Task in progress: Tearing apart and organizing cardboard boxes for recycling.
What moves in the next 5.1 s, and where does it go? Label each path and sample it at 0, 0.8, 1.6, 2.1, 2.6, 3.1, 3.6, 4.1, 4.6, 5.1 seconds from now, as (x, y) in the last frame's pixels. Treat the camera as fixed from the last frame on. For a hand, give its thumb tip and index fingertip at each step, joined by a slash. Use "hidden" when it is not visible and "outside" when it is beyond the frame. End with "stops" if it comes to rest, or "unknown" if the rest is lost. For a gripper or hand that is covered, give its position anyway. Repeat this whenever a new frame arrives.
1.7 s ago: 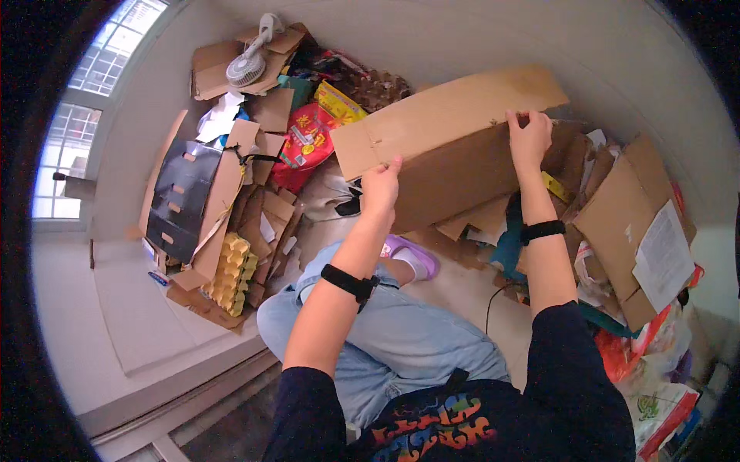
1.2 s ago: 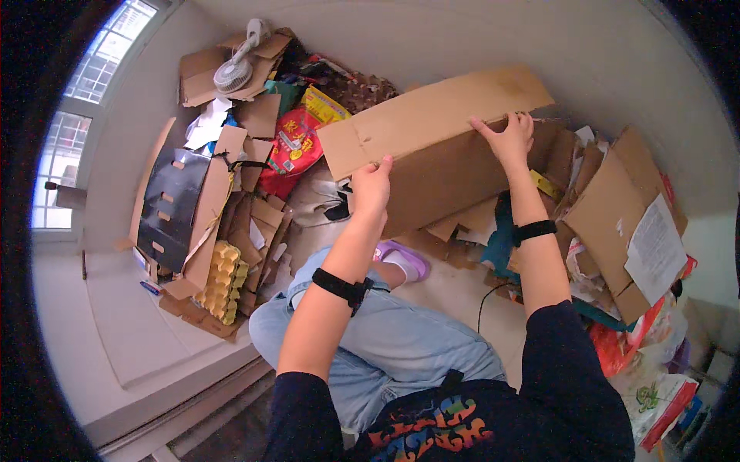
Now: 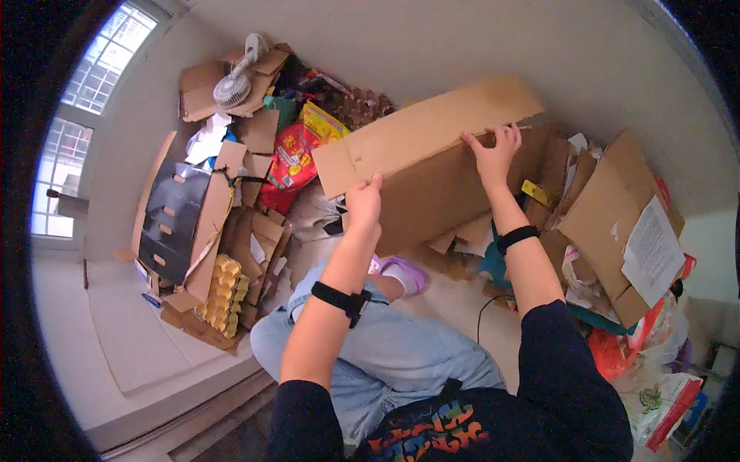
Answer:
left hand: (377, 174)/(379, 180) (377, 165)/(383, 175) (381, 158)/(387, 168) (377, 157)/(384, 169) (377, 156)/(383, 170) (383, 154)/(388, 173) (379, 152)/(380, 172) (376, 153)/(380, 167) (385, 159)/(388, 164) (385, 162)/(389, 167)
right hand: (464, 134)/(489, 130) (452, 143)/(479, 133) (456, 132)/(471, 128) (449, 132)/(467, 129) (457, 127)/(470, 129) (438, 134)/(459, 137) (439, 130)/(470, 127) (445, 126)/(466, 127) (451, 140)/(464, 129) (454, 139)/(462, 133)

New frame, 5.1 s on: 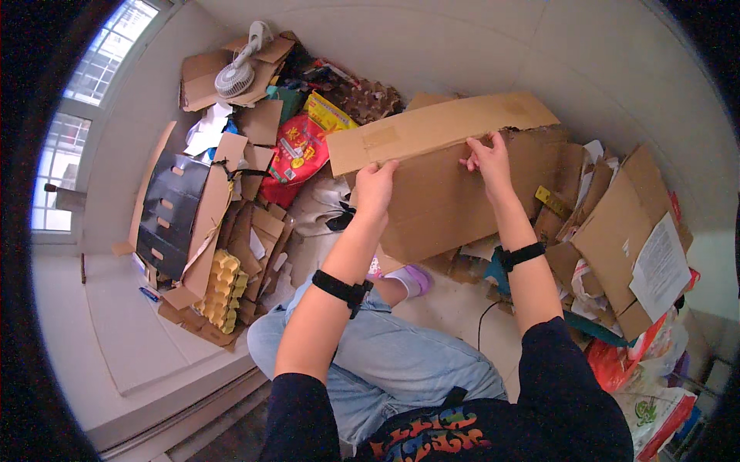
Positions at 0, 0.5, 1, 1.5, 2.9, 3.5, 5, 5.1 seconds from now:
left hand: (394, 162)/(398, 167) (395, 164)/(396, 171) (392, 167)/(396, 169) (404, 170)/(401, 174) (380, 155)/(379, 179) (375, 155)/(375, 178) (365, 151)/(373, 167) (367, 149)/(376, 164)
right hand: (468, 140)/(476, 134) (471, 141)/(475, 139) (470, 143)/(475, 140) (470, 146)/(474, 141) (440, 135)/(457, 142) (438, 134)/(455, 133) (437, 131)/(444, 140) (437, 131)/(448, 140)

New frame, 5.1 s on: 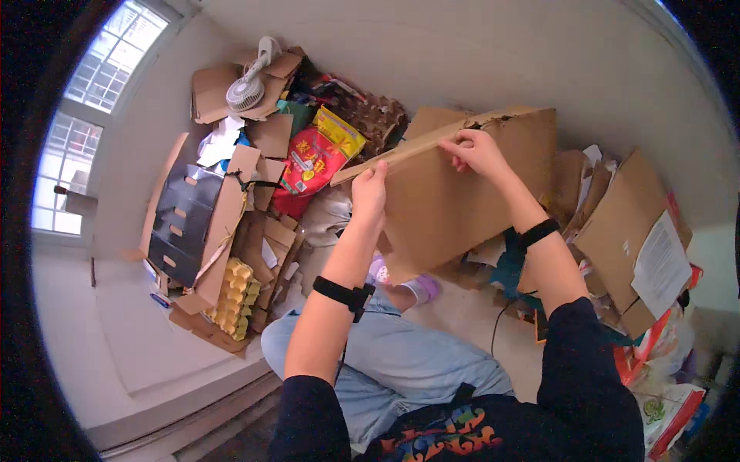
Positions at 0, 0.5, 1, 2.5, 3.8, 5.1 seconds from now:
large brown cardboard box: (451, 189) (456, 164) (435, 101) (428, 125) (409, 136) (419, 132)
left hand: (380, 160)/(389, 174) (366, 200)/(375, 200) (321, 208)/(320, 176) (445, 192)/(450, 163) (438, 187)/(440, 172) (444, 189)/(451, 178)
right hand: (444, 142)/(454, 151) (421, 134)/(440, 131) (381, 160)/(399, 132) (466, 183)/(465, 178) (468, 177)/(465, 176) (486, 182)/(465, 176)

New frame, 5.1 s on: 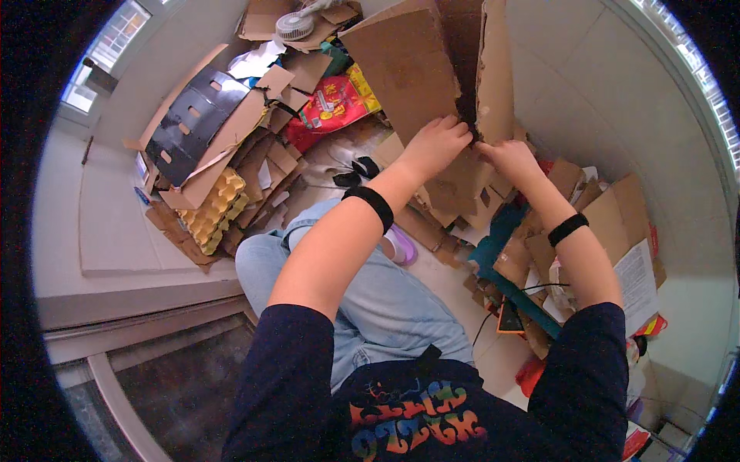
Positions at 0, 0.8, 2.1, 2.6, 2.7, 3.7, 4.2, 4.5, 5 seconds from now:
large brown cardboard box: (449, 95) (461, 84) (472, 91) (472, 99) (473, 100) (464, 100) (471, 103) stops
left hand: (456, 146)/(465, 139) (460, 136)/(459, 130) (453, 149)/(463, 140) (447, 157)/(460, 151) (449, 158)/(464, 151) (457, 152)/(456, 149) (458, 161)/(460, 156) stops
right hand: (491, 156)/(475, 146) (481, 148)/(480, 146) (481, 161)/(471, 152) (479, 169)/(467, 158) (479, 170)/(469, 159) (476, 164)/(471, 159) (480, 174)/(468, 161) stops

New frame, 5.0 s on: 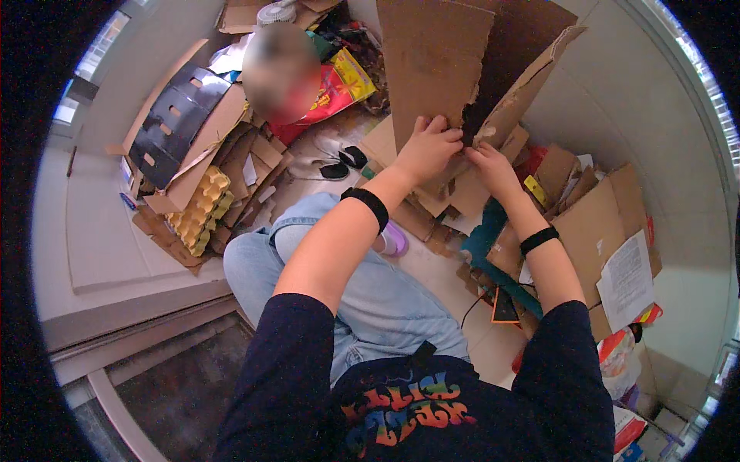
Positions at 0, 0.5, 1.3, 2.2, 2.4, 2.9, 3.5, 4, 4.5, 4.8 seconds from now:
large brown cardboard box: (467, 88) (458, 78) (466, 69) (473, 64) (462, 74) (447, 70) (374, 70) (379, 80) (390, 89) (404, 89)
left hand: (448, 153)/(456, 145) (402, 134)/(403, 126) (370, 115)/(366, 113) (306, 77)/(311, 67) (355, 24)/outside (336, 14)/(328, 14) (252, 29)/(246, 27) (260, 56)/(255, 54) (299, 54)/(289, 52) (313, 59)/(309, 57)
right hand: (474, 165)/(465, 150) (515, 153)/(511, 147) (537, 161)/(537, 155) (541, 180)/(544, 169) (541, 192)/(543, 182) (531, 186)/(537, 176) (491, 62)/(541, 28) (410, 39)/(412, 21) (434, 60)/(429, 54) (447, 49)/(447, 39)

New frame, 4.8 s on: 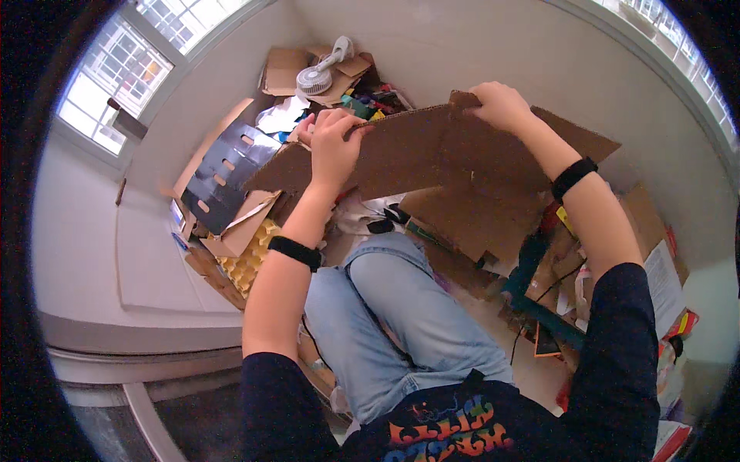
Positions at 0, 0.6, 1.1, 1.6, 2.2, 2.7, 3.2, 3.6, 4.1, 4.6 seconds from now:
large brown cardboard box: (442, 150) (464, 153) (456, 161) (431, 158) (432, 148) (436, 153) (426, 156) (422, 161) (427, 163) (427, 165)
left hand: (367, 127)/(362, 125) (386, 156)/(387, 151) (373, 161)/(371, 158) (346, 140)/(343, 134) (394, 120)/(391, 110) (391, 124)/(390, 117) (391, 135)/(395, 131) (381, 139)/(383, 132) (384, 140)/(389, 134) (387, 149)/(396, 144)
right hand: (471, 111)/(470, 101) (479, 102)/(485, 92) (475, 115)/(466, 111) (461, 124)/(443, 110) (442, 87)/(436, 78) (437, 126)/(434, 119) (434, 128)/(432, 126) (436, 142)/(434, 140) (422, 105)/(395, 89) (430, 107)/(412, 84)

